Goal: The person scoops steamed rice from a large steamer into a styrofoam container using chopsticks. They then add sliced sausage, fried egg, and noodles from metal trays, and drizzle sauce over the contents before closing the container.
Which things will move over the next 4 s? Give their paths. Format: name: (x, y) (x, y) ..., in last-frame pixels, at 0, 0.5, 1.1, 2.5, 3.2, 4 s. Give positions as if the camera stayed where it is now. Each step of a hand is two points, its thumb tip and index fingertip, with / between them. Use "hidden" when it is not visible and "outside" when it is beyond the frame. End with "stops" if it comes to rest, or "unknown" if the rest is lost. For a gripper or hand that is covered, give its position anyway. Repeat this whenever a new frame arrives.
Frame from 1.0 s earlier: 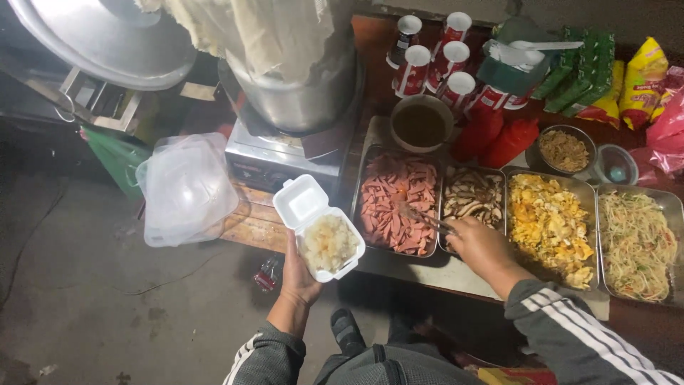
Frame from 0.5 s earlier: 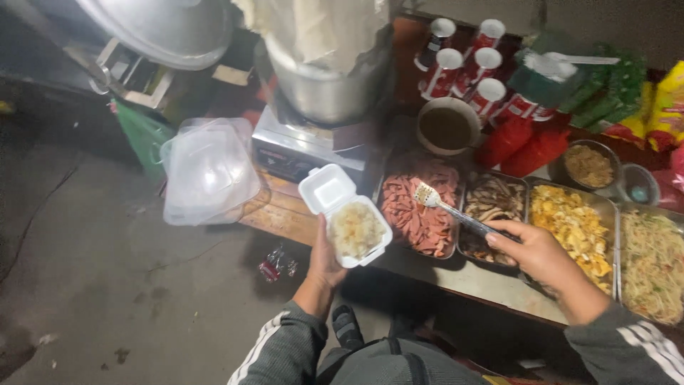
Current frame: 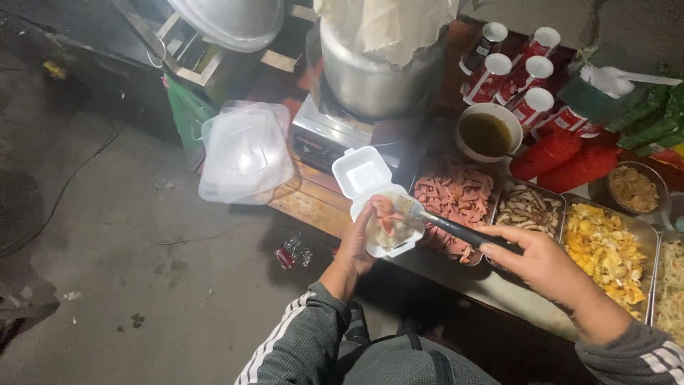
white styrofoam clamshell container with rice: (377, 203) (377, 202) (379, 199) (408, 208) (399, 202) (442, 213)
metal tongs with black handle: (453, 228) (444, 226) (462, 212) (466, 210) (470, 220) (589, 259)
portion of pink sausage slices: (385, 211) (381, 212) (387, 215) (409, 231) (398, 226) (443, 231)
left hand: (373, 204)/(383, 202) (385, 215)/(382, 203) (382, 212)/(384, 202) (383, 203)/(415, 211) (370, 195)/(410, 205) (418, 202)/(449, 216)
right hand: (483, 248)/(471, 233) (477, 246)/(469, 228) (496, 238)/(485, 219) (502, 230)/(489, 205) (509, 239)/(491, 216) (611, 285)/(608, 276)

